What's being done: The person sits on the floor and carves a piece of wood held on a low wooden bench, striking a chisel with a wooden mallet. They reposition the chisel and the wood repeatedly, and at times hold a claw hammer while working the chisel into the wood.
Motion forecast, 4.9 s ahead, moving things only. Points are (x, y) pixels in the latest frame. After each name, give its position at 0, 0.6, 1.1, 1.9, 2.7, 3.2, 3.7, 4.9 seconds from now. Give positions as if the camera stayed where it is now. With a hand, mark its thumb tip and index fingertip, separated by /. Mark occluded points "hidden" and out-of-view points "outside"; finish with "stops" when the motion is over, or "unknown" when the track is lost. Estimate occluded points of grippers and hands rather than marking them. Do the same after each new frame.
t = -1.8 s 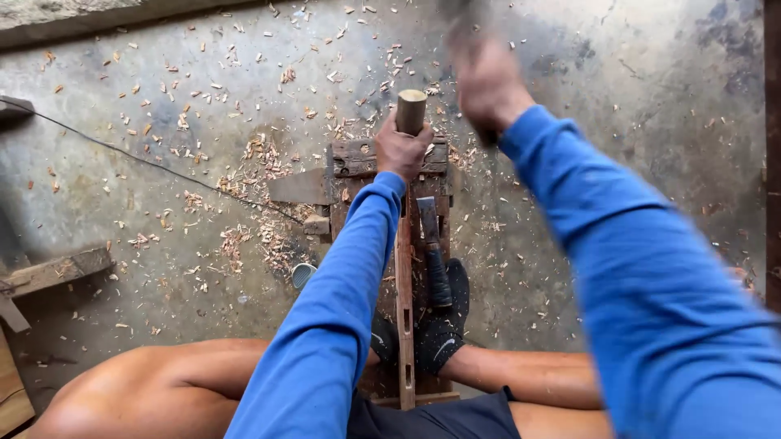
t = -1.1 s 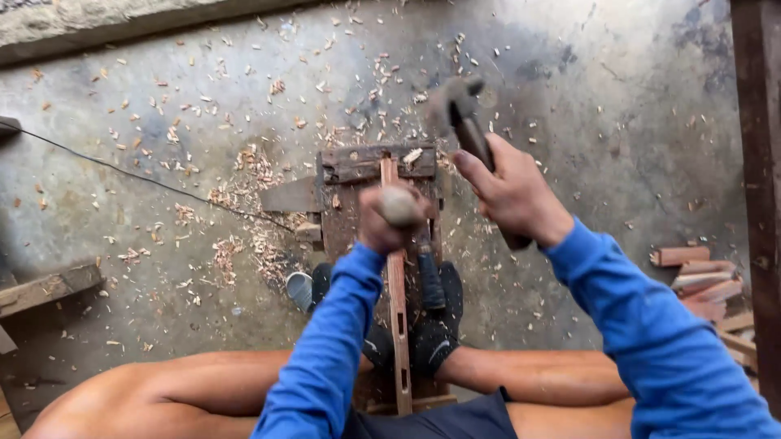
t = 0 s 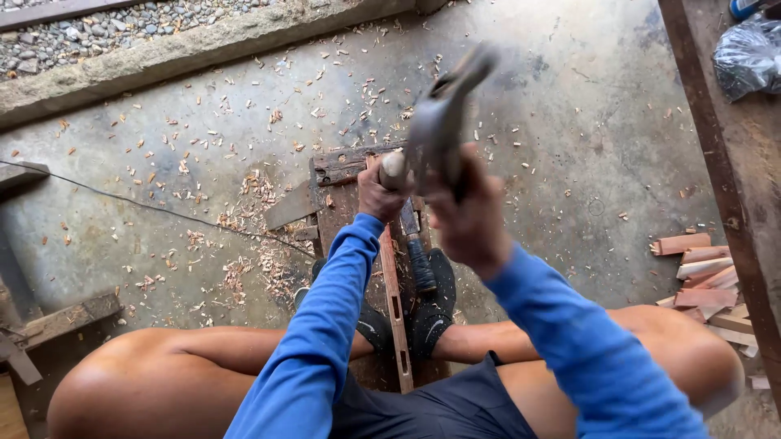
claw hammer: (449, 146) (502, 252) (508, 248) (460, 266) (442, 361) (417, 283) (522, 240) (445, 220)
chisel with round wooden handle: (388, 177) (392, 228) (371, 228) (386, 249) (393, 246) (394, 247) (361, 155) (374, 176)
left hand: (412, 173)/(402, 160) (418, 221)/(411, 219) (400, 208)/(391, 210) (410, 257)/(397, 239) (419, 246)/(404, 235) (416, 249)/(403, 235) (403, 137)/(385, 143) (405, 168)/(380, 160)
right hand: (428, 181)/(434, 167) (489, 262)/(482, 266) (496, 262)/(487, 264) (454, 291)/(459, 283) (445, 333)/(446, 328) (439, 291)/(441, 275) (496, 265)/(505, 267) (418, 231)/(434, 211)

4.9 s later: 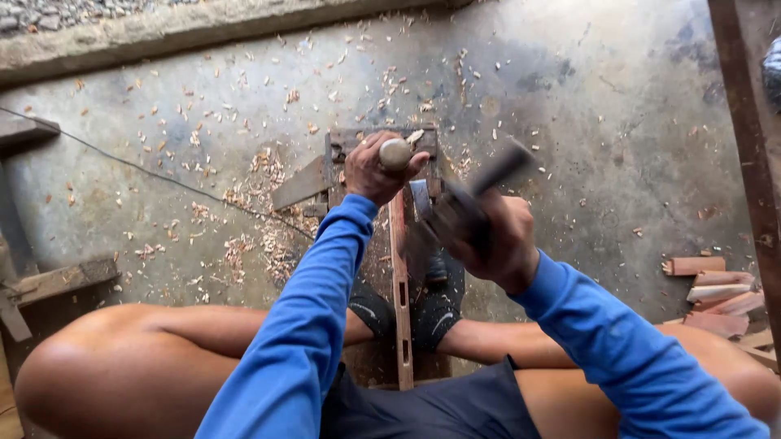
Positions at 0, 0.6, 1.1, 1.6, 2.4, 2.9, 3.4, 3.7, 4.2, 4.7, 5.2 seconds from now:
claw hammer: (466, 213) (577, 251) (611, 232) (575, 235) (587, 216) (532, 129) (444, 158) (524, 231) (578, 233) (601, 227) (582, 240)
chisel with round wooden handle: (392, 162) (394, 129) (360, 68) (403, 109) (436, 132) (421, 143) (407, 160) (379, 157) (383, 116) (422, 57) (391, 173)
left hand: (426, 156)/(400, 146) (417, 118)/(404, 113) (380, 48)/(374, 62) (425, 102)/(410, 96) (454, 139)/(441, 118) (440, 150)/(427, 131) (432, 156)/(422, 136) (400, 151)/(399, 147) (399, 96)/(389, 103) (441, 64)/(441, 62) (390, 182)/(394, 173)
right hand: (435, 222)/(454, 203) (558, 278)/(550, 287) (602, 253)/(578, 257) (572, 254)/(553, 262) (568, 240)/(547, 248) (494, 158)/(485, 166) (445, 176)/(461, 174) (517, 253)/(525, 260) (577, 250)/(557, 263) (600, 243)/(571, 252) (583, 256)/(558, 272)

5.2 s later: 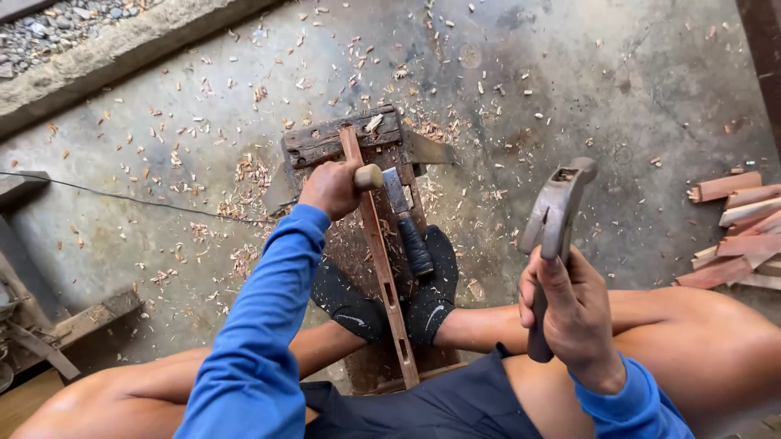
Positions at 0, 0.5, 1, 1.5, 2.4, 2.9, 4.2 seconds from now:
claw hammer: (552, 238) (552, 247) (548, 249) (546, 247) (534, 247) (528, 247) (415, 179)
chisel with round wooden handle: (356, 182) (314, 184) (331, 201) (339, 222) stops
wide chisel with black handle: (408, 224) (408, 224) (408, 224) (401, 216) (324, 149) (363, 152) (364, 163)
left hand: (362, 188)/(364, 177) (316, 157)/(300, 159) (345, 194)/(315, 184) (427, 256)/(435, 247) (356, 138)/(328, 123) (397, 146)/(368, 125) (391, 171)/(369, 154)
right hand: (552, 259)/(532, 273) (547, 260)/(533, 274) (540, 264)/(524, 268) (538, 266)/(523, 272) (526, 269)/(514, 269) (522, 265)/(510, 269) (389, 235)/(408, 219)

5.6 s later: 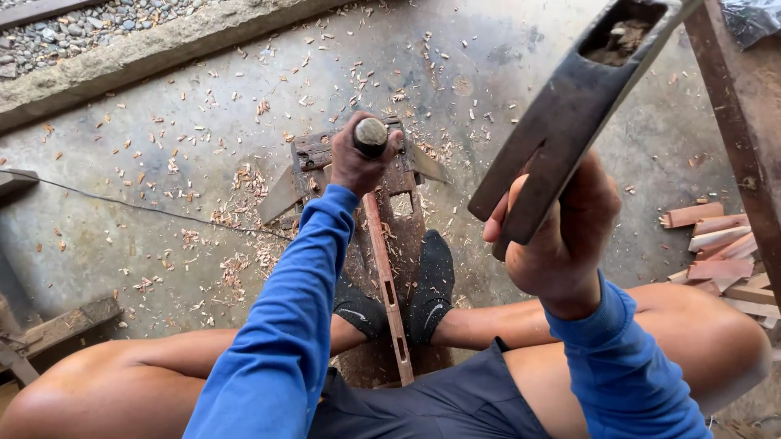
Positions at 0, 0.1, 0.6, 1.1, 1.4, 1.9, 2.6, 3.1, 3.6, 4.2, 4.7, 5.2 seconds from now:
claw hammer: (567, 140) (566, 136) (390, 148) (407, 181) (498, 250) (495, 244) (463, 234) (426, 188) (395, 171) (382, 154) (385, 161) (403, 168)
wide chisel with black handle: (370, 146) (369, 148) (334, 191) (308, 192) (307, 274) (237, 224) (150, 148) (133, 144) (212, 182) (277, 208) (277, 226) (298, 243)
left hand: (400, 133)/(380, 129) (398, 135)/(380, 130) (387, 153)/(370, 128) (389, 134)/(376, 124) (409, 174)/(395, 174) (356, 134)/(327, 116) (352, 135)/(339, 133) (359, 142)/(346, 138) (376, 141)/(359, 130) (383, 145)/(371, 134) (379, 149)/(372, 132) (387, 152)/(377, 147)
right hand: (541, 183)/(525, 180) (540, 177)/(524, 186) (379, 190)/(402, 187) (401, 211)/(416, 218) (491, 258)/(487, 276) (492, 252)/(482, 267) (458, 241)/(454, 260) (408, 222)/(414, 214) (367, 202)/(392, 180) (381, 188)/(400, 171) (383, 189)/(411, 186) (387, 211)/(400, 206)

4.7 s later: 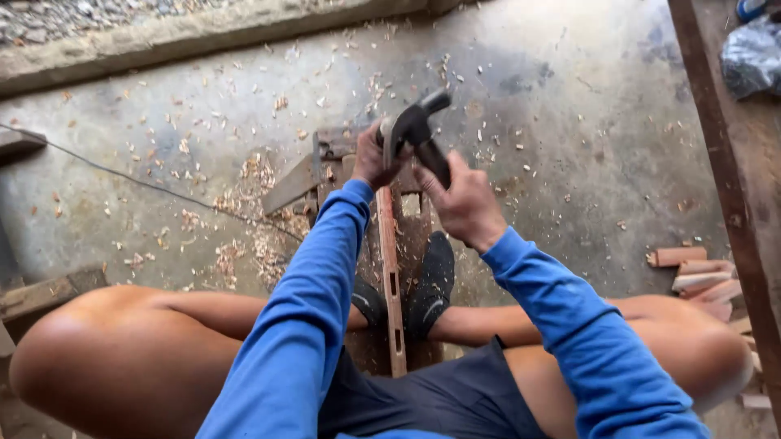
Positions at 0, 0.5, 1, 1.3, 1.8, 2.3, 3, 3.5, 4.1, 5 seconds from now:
claw hammer: (423, 146) (458, 140) (452, 162) (448, 173) (554, 242) (534, 230) (518, 232) (522, 117) (520, 239) (488, 248)
chisel with round wooden handle: (349, 167) (349, 167) (349, 167) (349, 167) (349, 167) (370, 168) (415, 62) (439, 63) (446, 146) (458, 151)
wide chisel with black handle: (386, 141) (391, 155) (398, 155) (378, 95) (426, 206) (413, 200) stops
left hand: (411, 141)/(408, 125) (417, 145)/(409, 140) (421, 155)/(411, 135) (401, 82)/(391, 76) (428, 244)/(438, 241) (367, 183)/(339, 169) (408, 128)/(399, 132) (432, 134)/(426, 128) (418, 220)/(413, 212) (423, 228)/(420, 223)
right hand: (419, 172)/(442, 174) (440, 175)/(445, 179) (431, 185)/(449, 183) (443, 198)/(456, 197) (545, 252)/(535, 267) (527, 249)/(517, 258) (509, 249)/(499, 256) (500, 152)/(492, 152) (507, 255)/(501, 265) (480, 269)/(481, 273)

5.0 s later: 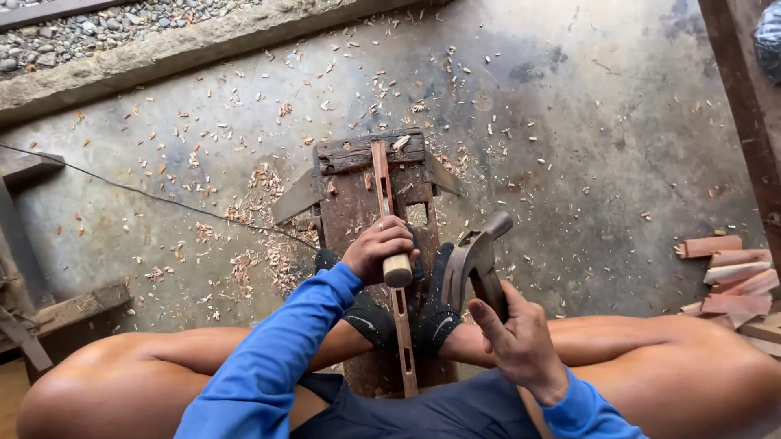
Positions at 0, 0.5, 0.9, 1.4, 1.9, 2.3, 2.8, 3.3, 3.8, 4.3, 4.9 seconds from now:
claw hammer: (483, 278) (424, 284) (416, 303) (427, 337) (510, 237) (533, 212) (533, 176) (481, 216) (589, 242) (533, 232) (405, 355)
chisel with round wooden handle: (394, 254) (382, 225) (389, 236) (391, 241) (358, 145) (354, 145) (362, 152) (368, 196) (353, 106) (321, 121) (359, 196)
left hand: (416, 252)/(412, 248) (413, 251)/(412, 246) (410, 250)/(412, 243) (404, 255)/(409, 245) (408, 148)/(394, 142) (402, 150)/(389, 144) (411, 162)/(401, 148) (423, 216)/(407, 202) (354, 81)/(370, 103) (379, 131)/(369, 134) (402, 236)/(392, 225)
right hand: (474, 304)/(477, 304) (439, 298)/(455, 277) (440, 318)/(449, 292) (438, 337)/(453, 322) (491, 270)/(507, 269) (517, 237)/(524, 242) (482, 221)/(487, 199) (465, 240)/(480, 234) (572, 272)/(553, 263) (523, 251)/(515, 259) (428, 345)/(422, 319)

